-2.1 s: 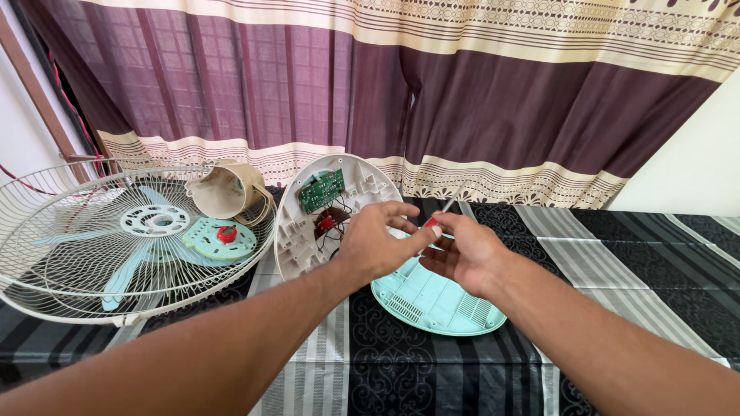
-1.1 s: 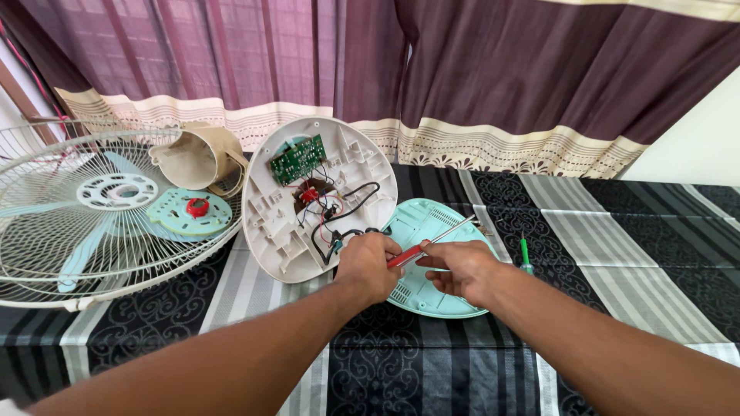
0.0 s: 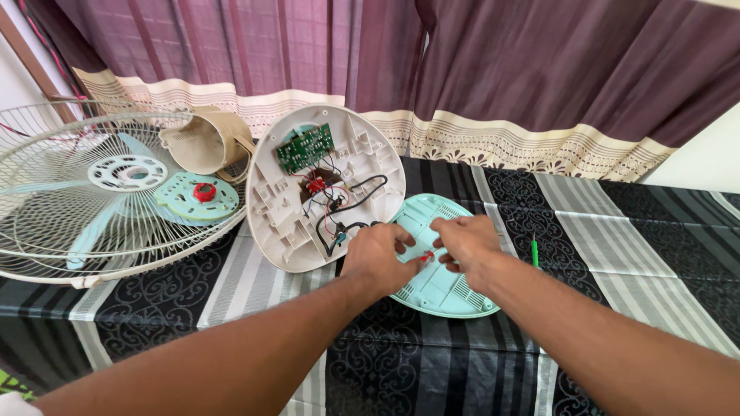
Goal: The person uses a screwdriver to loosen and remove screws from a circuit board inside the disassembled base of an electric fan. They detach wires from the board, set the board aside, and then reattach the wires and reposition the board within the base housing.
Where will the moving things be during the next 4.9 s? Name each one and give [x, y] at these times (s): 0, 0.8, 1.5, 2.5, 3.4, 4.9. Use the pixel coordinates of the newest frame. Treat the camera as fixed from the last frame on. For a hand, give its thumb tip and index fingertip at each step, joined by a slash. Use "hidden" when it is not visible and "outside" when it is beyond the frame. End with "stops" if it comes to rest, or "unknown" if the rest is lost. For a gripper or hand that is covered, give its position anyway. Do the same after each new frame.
green circuit board: [305, 149] [305, 139] stops
left hand: [418, 266]/[410, 246] [311, 155]/[290, 112] [300, 145]/[289, 111] [300, 149]/[284, 130] [300, 147]/[285, 128] [299, 150]/[281, 133]
right hand: [433, 226]/[436, 235] [354, 161]/[353, 169] [330, 151]/[329, 161] [321, 147]/[323, 156] stops

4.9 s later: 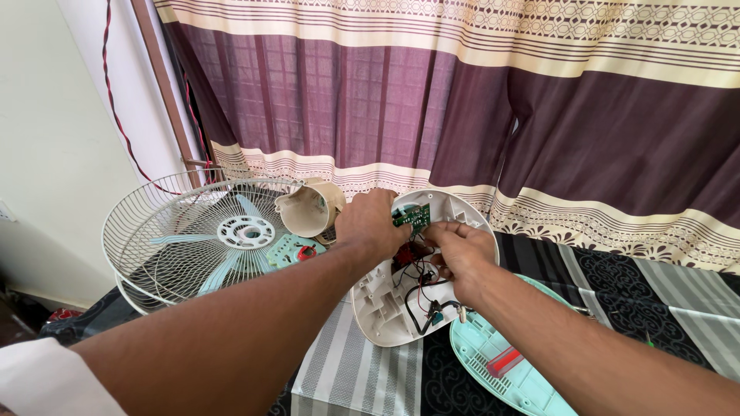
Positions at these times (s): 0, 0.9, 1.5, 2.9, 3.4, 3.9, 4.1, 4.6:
small metal screw: hidden hidden hidden [560, 300] [605, 303] [638, 308] [643, 309] [633, 311]
left hand: [410, 233]/[393, 216] [407, 234]/[392, 216] [413, 222]/[404, 188] [557, 303]/[547, 299] [598, 305]/[590, 300] [633, 310]/[625, 308] [640, 311]/[632, 311] [642, 321]/[629, 310]
right hand: [424, 233]/[429, 233] [432, 239]/[431, 238] [452, 240]/[454, 232] [566, 303]/[565, 302] [614, 308]/[609, 307] [647, 314]/[638, 316] [650, 314]/[643, 316] [639, 312]/[634, 316]

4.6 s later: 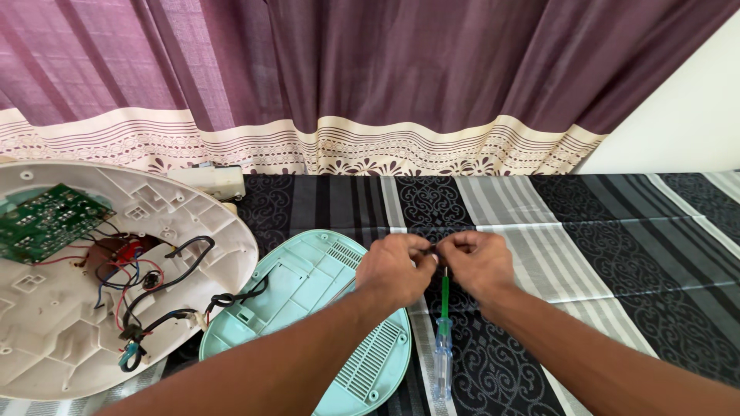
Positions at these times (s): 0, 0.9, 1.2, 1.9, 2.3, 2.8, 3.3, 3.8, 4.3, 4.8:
red-handled screwdriver: hidden hidden hidden hidden hidden [285, 348] [273, 338] [196, 280] [75, 329] [80, 336]
left hand: [434, 261]/[428, 248] [431, 266]/[418, 254] [430, 266]/[414, 254] [404, 262]/[397, 245] [316, 323]/[315, 298] [252, 392]/[252, 357] [247, 377]/[252, 361] [183, 344]/[194, 318] outside outside
right hand: [442, 246]/[441, 249] [430, 249]/[431, 249] [431, 251]/[432, 251] [415, 249]/[413, 249] [346, 286]/[346, 288] [288, 352]/[287, 354] [271, 336]/[270, 347] [176, 301]/[190, 315] [63, 358]/[81, 355] [81, 352]/[105, 375]

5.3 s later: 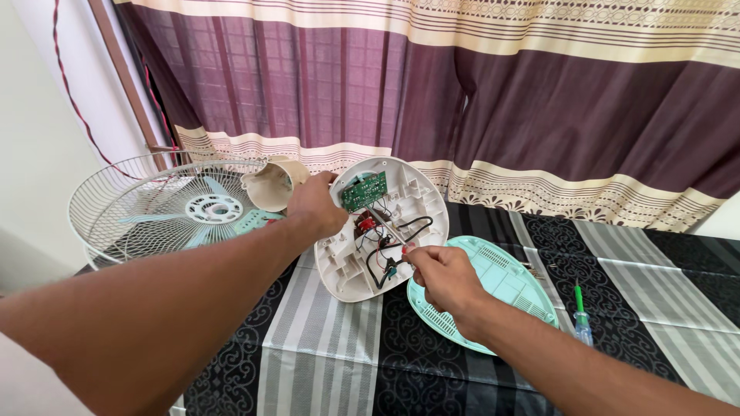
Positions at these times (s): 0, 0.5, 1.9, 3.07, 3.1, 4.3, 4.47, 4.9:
red-handled screwdriver: [404, 245] [388, 247] [390, 242] [388, 248] [388, 248] [389, 249] [387, 243] [390, 249]
left hand: [343, 214]/[337, 182] [341, 217]/[336, 196] [355, 207]/[337, 192] [348, 203]/[335, 197] [348, 203]/[335, 197] [346, 204]/[334, 198] [346, 204]/[334, 197] [346, 204]/[332, 203]
right hand: [409, 251]/[412, 273] [393, 254]/[389, 273] [389, 254]/[397, 255] [396, 241]/[381, 268] [398, 243]/[379, 269] [386, 255]/[391, 261] [387, 259]/[399, 255] [400, 242]/[385, 265]

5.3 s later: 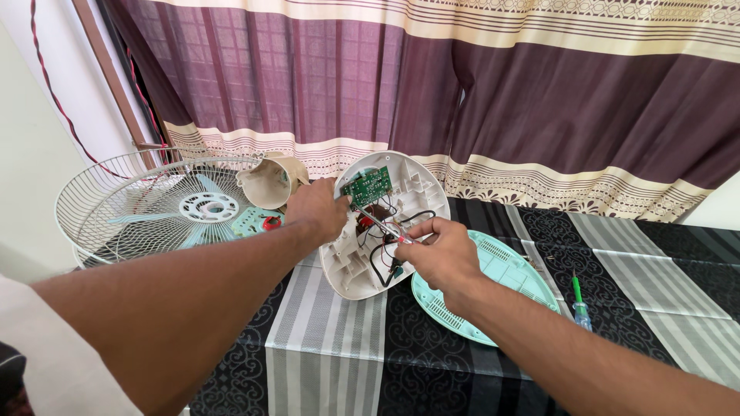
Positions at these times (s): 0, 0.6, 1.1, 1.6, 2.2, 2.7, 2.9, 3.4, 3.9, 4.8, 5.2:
red-handled screwdriver: [397, 235] [395, 236] [394, 240] [391, 238] [397, 239] [399, 244] [400, 243] [410, 239] [420, 229] [416, 235] [429, 226]
left hand: [349, 199]/[333, 199] [349, 200]/[331, 201] [349, 200]/[332, 200] [349, 199]/[332, 200] [350, 199]/[333, 198] [350, 200]/[333, 201] [350, 199]/[332, 200] [351, 202]/[335, 201] [368, 204]/[334, 166] [387, 206]/[384, 198] [409, 240]/[392, 231]
right hand: [397, 252]/[409, 244] [402, 254]/[409, 251] [408, 235]/[401, 264] [395, 251]/[410, 251] [402, 255]/[407, 240] [407, 261]/[413, 232] [408, 264]/[412, 240] [415, 261]/[421, 240] [418, 239]/[428, 231] [423, 227]/[404, 229] [428, 224]/[422, 227]

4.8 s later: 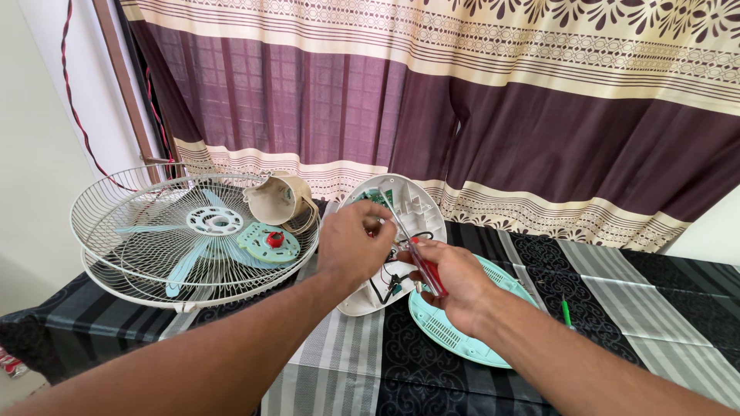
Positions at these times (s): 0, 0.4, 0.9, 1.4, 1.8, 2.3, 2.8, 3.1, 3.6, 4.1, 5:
red-handled screwdriver: [415, 254] [427, 247] [456, 272] [472, 297] [471, 302] [472, 299] [460, 312] stops
left hand: [391, 225]/[387, 217] [410, 258]/[393, 249] [430, 290]/[425, 276] [454, 313]/[449, 302] [456, 318]/[452, 312] [461, 315]/[451, 302] [455, 286]/[450, 280] [430, 269]/[425, 261] [361, 244]/[353, 235] [355, 222]/[338, 195] [352, 212]/[348, 195]
right hand: [423, 246]/[405, 247] [427, 244]/[421, 247] [453, 273]/[455, 277] [470, 298]/[475, 304] [470, 306]/[473, 308] [480, 300]/[479, 301] [489, 274]/[485, 275] [462, 257]/[460, 258] [401, 243]/[400, 246] [379, 235]/[370, 243] [362, 224]/[357, 235]

